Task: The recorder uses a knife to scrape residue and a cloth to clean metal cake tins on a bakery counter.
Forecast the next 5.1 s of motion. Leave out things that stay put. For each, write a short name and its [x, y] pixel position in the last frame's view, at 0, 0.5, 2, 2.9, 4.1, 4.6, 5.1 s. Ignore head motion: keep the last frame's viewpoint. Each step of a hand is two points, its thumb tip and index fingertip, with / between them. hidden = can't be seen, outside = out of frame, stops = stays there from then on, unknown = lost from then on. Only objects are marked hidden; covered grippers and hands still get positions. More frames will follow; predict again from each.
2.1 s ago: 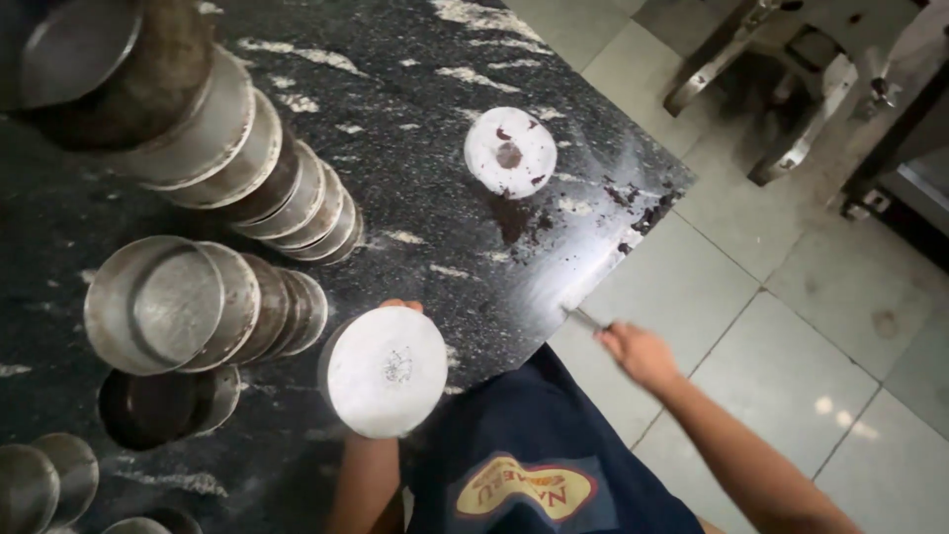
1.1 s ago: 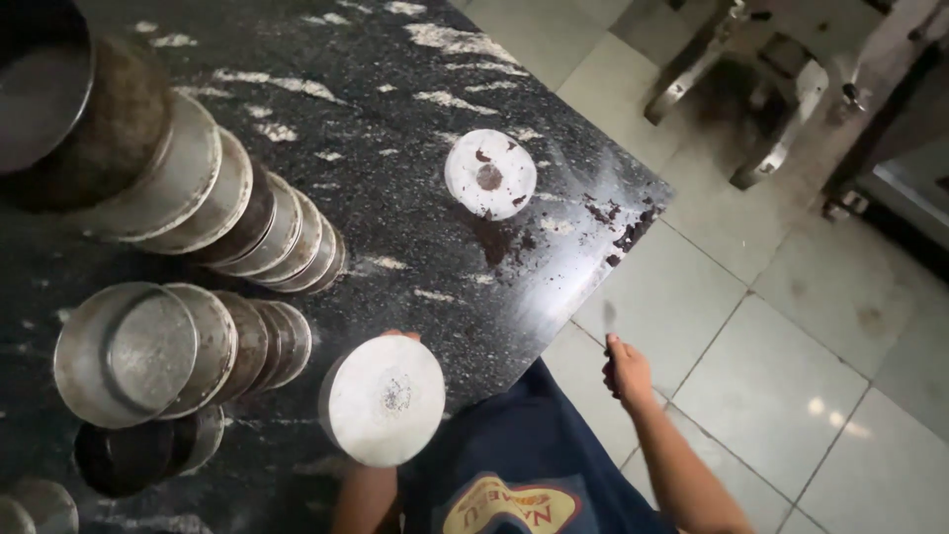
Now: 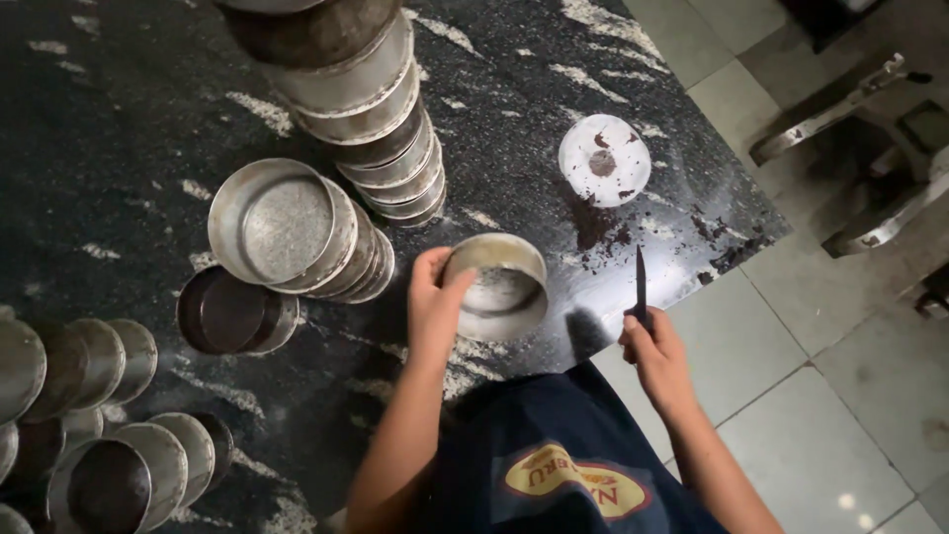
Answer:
black-handled knife: [641, 297] [560, 313] [538, 322] [513, 325] [628, 270] [609, 286] [588, 291]
silver round cake tin: [497, 286] [516, 273] [512, 293] [517, 251] [477, 225] [478, 254] [185, 216]
left hand: [471, 276]/[455, 252] [498, 293]/[463, 261] [505, 301]/[501, 260] [515, 277]/[511, 236] [423, 232]/[412, 202] [396, 253]/[406, 206] [105, 259]/[91, 210]
right hand: [632, 322]/[631, 316] [560, 324]/[552, 308] [564, 341]/[533, 312] [525, 335]/[512, 313] [620, 312]/[633, 269] [604, 320]/[606, 291] [586, 327]/[589, 300]

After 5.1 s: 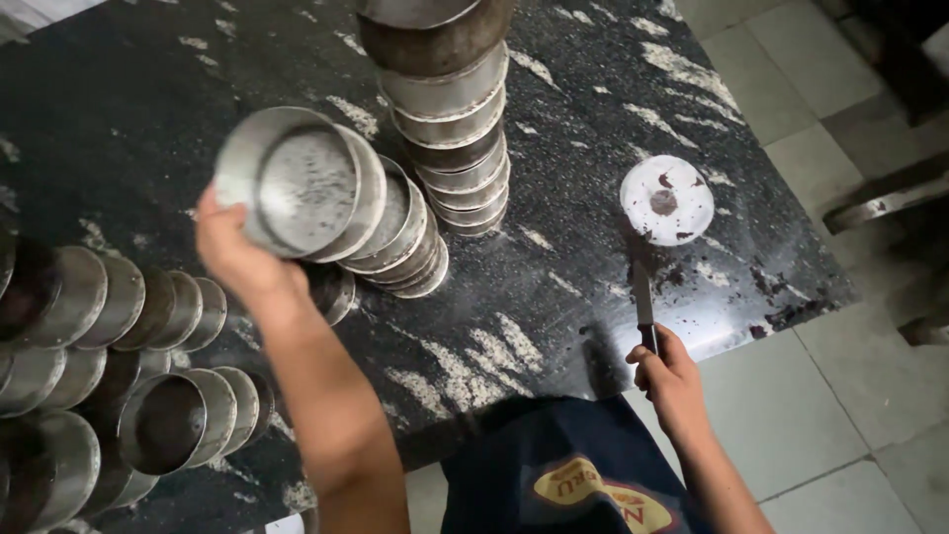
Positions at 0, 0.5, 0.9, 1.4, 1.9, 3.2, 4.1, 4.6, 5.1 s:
black-handled knife: [645, 314] [621, 327] [574, 356] [479, 443] [551, 358] [696, 272] [605, 305] [669, 327] [643, 355]
small dark round cake tin: [320, 289] [320, 289] [320, 289] [288, 333] [305, 356] [424, 354] [544, 354] [507, 329] [513, 314]
left hand: [230, 211]/[224, 168] [261, 250]/[257, 231] [295, 344]/[289, 349] [299, 364]/[308, 365] [311, 398]/[315, 386] [400, 392]/[403, 376] [496, 373]/[498, 356] [462, 349]/[463, 337] [466, 333]/[469, 321]
right hand: [639, 350]/[644, 324] [619, 360]/[620, 334] [582, 385]/[583, 365] [513, 463]/[489, 430] [561, 373]/[563, 340] [687, 317]/[699, 286] [615, 332]/[622, 313] [672, 361]/[679, 335] [660, 385]/[656, 356]

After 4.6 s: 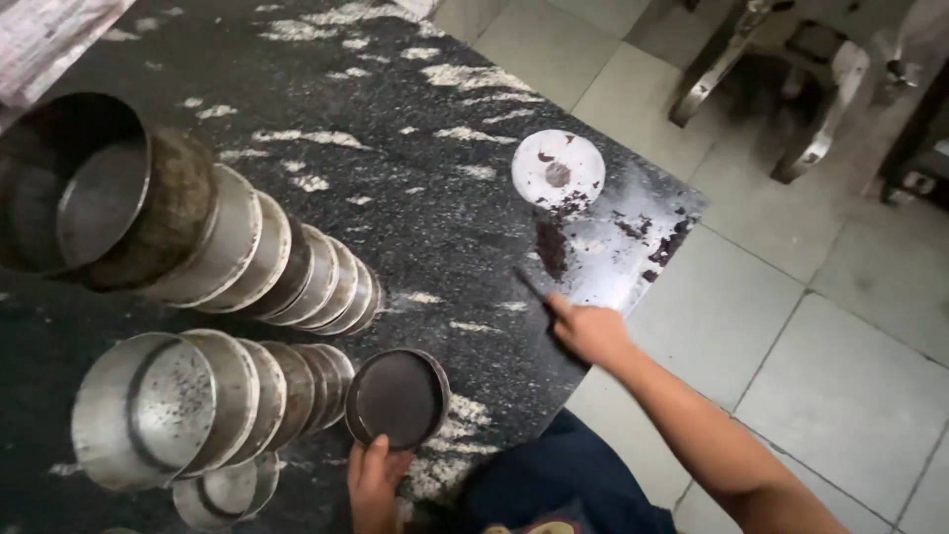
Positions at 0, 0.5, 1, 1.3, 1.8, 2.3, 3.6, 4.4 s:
black-handled knife: [540, 295] [536, 332] [579, 325] [635, 251] [645, 206] [639, 254] [624, 236] [650, 223]
small dark round cake tin: [397, 399] [392, 385] [369, 398] [376, 388] [376, 391] [390, 378] [391, 385] [393, 386]
left hand: [380, 438]/[379, 424] [372, 422]/[373, 407] [354, 438]/[347, 416] [356, 429]/[350, 406] [357, 432]/[349, 411] [370, 416]/[363, 395] [372, 422]/[365, 404] [374, 421]/[364, 404]
right hand: [559, 322]/[552, 296] [563, 347]/[546, 325] [608, 345]/[591, 319] [660, 270]/[642, 253] [648, 201]/[643, 226] [641, 251]/[631, 274] [634, 250]/[640, 238] [651, 220]/[643, 242]

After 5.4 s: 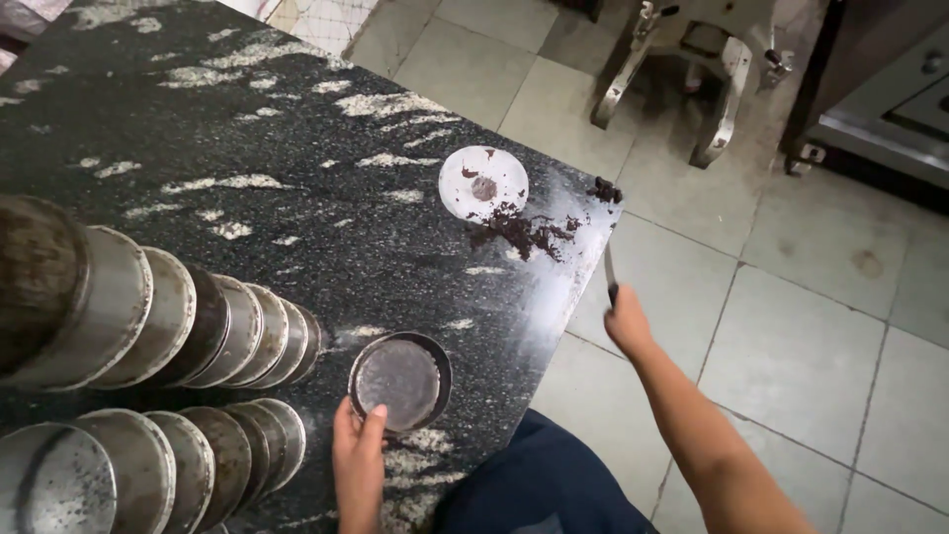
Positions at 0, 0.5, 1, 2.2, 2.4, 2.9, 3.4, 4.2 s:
black-handled knife: [611, 279] [589, 317] [454, 335] [445, 368] hidden hidden hidden [437, 348]
small dark round cake tin: [400, 381] [425, 338] [420, 324] [427, 318] [425, 322] [419, 316] [417, 322] [405, 313]
left hand: [377, 408]/[364, 390] [421, 337]/[394, 302] [428, 307]/[423, 283] [436, 308]/[430, 282] [433, 308]/[426, 279] [422, 309]/[411, 281] [417, 313]/[405, 282] [407, 317]/[395, 287]
right hand: [613, 309]/[612, 294] [584, 334]/[583, 338] [462, 341]/[468, 330] [462, 369]/[474, 371] [470, 362]/[474, 362] [450, 340]/[446, 345] [440, 351]/[444, 360] [428, 357]/[438, 371]

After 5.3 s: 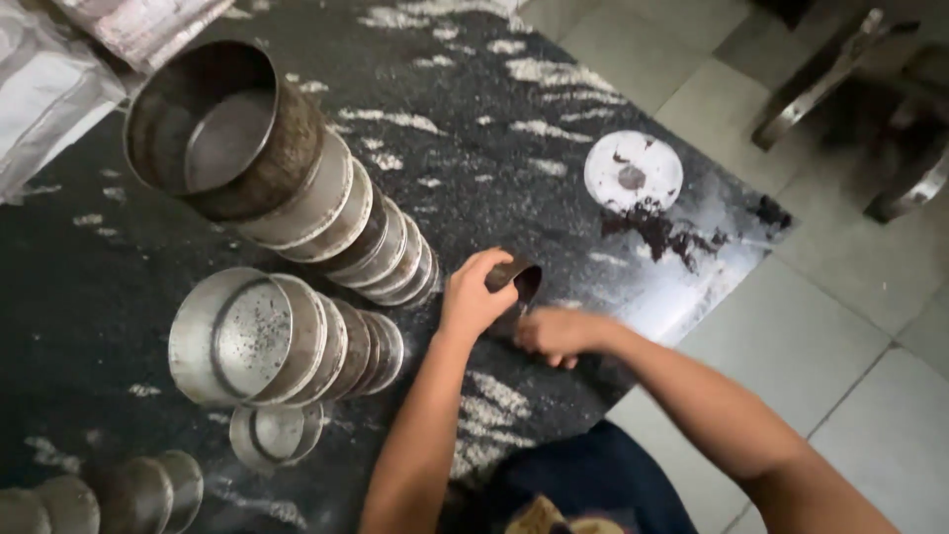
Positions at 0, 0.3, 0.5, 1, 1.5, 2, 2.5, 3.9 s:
black-handled knife: [525, 317] [567, 333] [539, 337] [540, 325] [544, 292] [543, 319] [522, 325] [519, 338]
small dark round cake tin: [510, 291] [511, 280] stops
left hand: [510, 276]/[504, 250] [510, 282]/[503, 255] [517, 287]/[510, 258] [511, 283]/[502, 254] [505, 284]/[498, 255] [503, 281]/[497, 252] [506, 296]/[492, 260] [514, 289]/[509, 262]
right hand: [530, 334]/[527, 337] [530, 323]/[539, 335] [527, 311]/[533, 325] [519, 311]/[526, 328] [533, 310]/[542, 306] [540, 328]/[539, 336] [535, 331]/[534, 338] [519, 327]/[529, 341]

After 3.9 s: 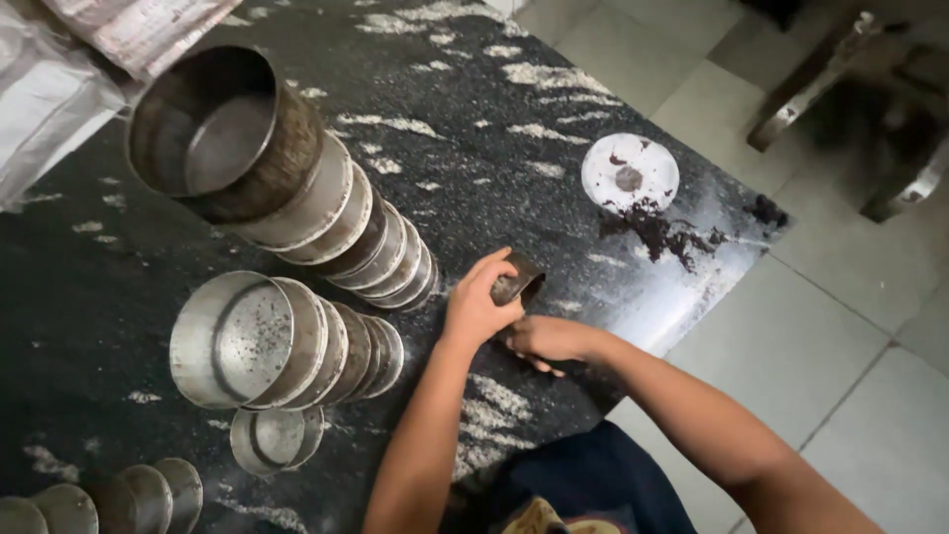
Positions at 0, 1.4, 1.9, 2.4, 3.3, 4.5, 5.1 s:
black-handled knife: [519, 347] [519, 332] [528, 315] [544, 316] [532, 322] [561, 324] [559, 294]
right hand: [519, 336]/[529, 350] [540, 330]/[543, 330] [536, 316]/[541, 316] [527, 321]/[536, 328] [528, 335]/[528, 340] [534, 322]/[534, 329] [549, 317]/[559, 317]

